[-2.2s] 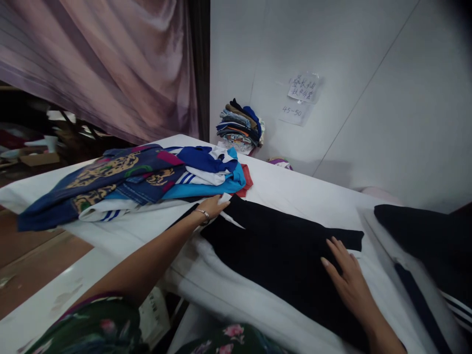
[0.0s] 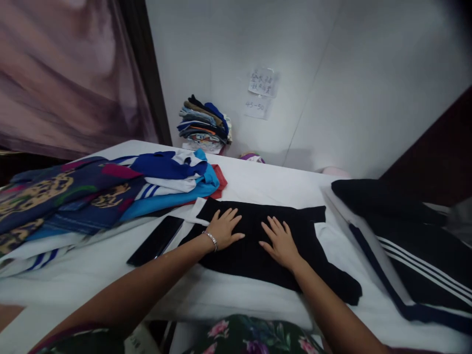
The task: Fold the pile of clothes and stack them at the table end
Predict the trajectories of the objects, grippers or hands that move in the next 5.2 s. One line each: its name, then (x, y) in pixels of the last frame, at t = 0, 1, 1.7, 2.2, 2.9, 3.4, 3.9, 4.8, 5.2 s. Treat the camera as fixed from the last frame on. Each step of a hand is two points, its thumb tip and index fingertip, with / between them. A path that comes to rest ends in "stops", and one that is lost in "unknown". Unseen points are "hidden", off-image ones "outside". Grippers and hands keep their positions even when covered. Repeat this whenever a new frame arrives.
left hand: (241, 234)/(240, 217) (267, 240)/(267, 221) stops
right hand: (261, 241)/(261, 223) (299, 208)/(303, 203) (308, 234)/(310, 223) (317, 257)/(320, 244) (329, 269)/(332, 256) (330, 269)/(332, 256) (329, 270)/(332, 257) (330, 270)/(333, 258) (353, 274)/(355, 261)

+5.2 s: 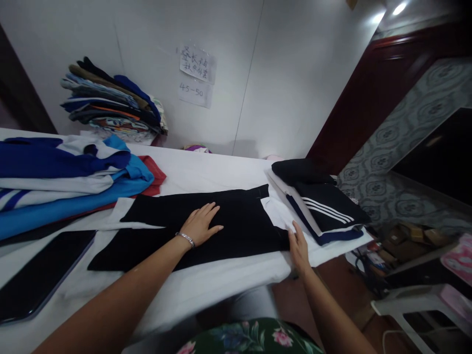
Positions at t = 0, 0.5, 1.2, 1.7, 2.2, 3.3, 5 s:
left hand: (221, 225)/(220, 208) (221, 226)/(219, 208) (221, 227)/(220, 208) (220, 226)/(219, 208) (220, 227)/(219, 209) (122, 252)/(109, 253) (138, 212)/(130, 214)
right hand: (290, 231)/(291, 221) (292, 228)/(289, 223) (290, 230)/(289, 224) (288, 229)/(287, 222) (255, 238)/(255, 222) (221, 231)/(218, 215) (212, 214)/(213, 202)

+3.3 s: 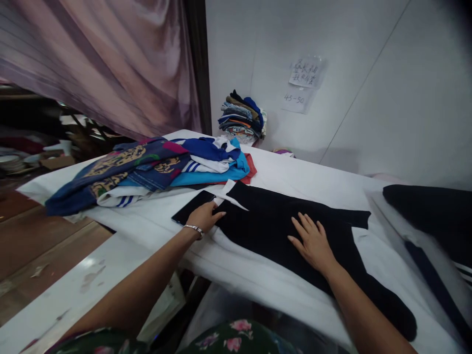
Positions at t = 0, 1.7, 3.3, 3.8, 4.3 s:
black and white sweatshirt: (289, 232) (280, 229) (277, 224) (276, 228) (273, 227)
left hand: (223, 212)/(218, 210) (237, 190)/(232, 189) (294, 226)/(295, 207) (291, 232)/(292, 214) (291, 232)/(291, 214)
right hand: (291, 236)/(291, 218) (287, 215)/(290, 204) (346, 212)/(348, 203) (355, 206)/(357, 207) (365, 208)/(371, 206)

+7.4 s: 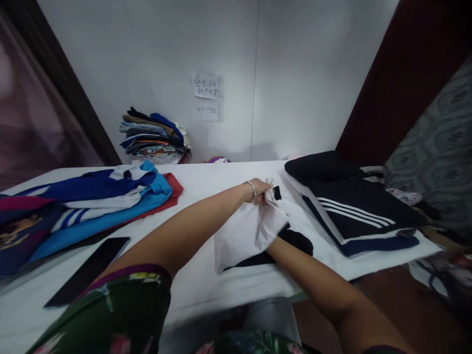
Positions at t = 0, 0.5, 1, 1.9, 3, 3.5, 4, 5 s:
black and white sweatshirt: (251, 233) (261, 227) (263, 229) (258, 230) (258, 230) (259, 225) (254, 227) (242, 233)
left hand: (275, 185)/(270, 188) (254, 209)/(252, 195) (268, 220)/(265, 205) (253, 202)/(248, 197) (255, 213)/(251, 203) (240, 209)/(232, 202) (233, 204)/(226, 200) (221, 211)/(209, 205)

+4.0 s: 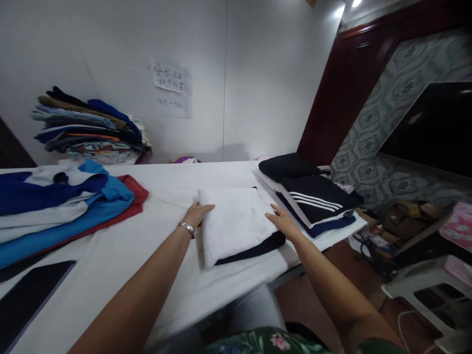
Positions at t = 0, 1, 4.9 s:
black and white sweatshirt: (237, 224) (225, 233) (316, 187)
left hand: (213, 205)/(205, 202) (200, 213)/(184, 210) (243, 220)/(241, 222)
right hand: (264, 213)/(269, 205) (218, 209)/(219, 201) (316, 168)/(316, 168)

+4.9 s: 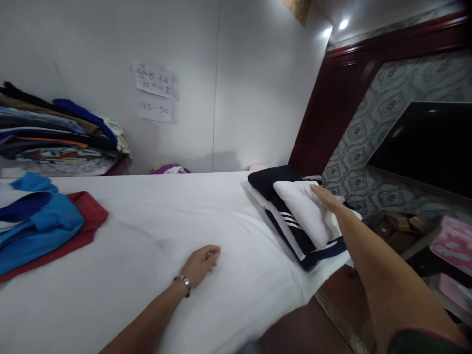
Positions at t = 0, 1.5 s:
right hand: (308, 186)/(308, 186) (184, 279)/(177, 268)

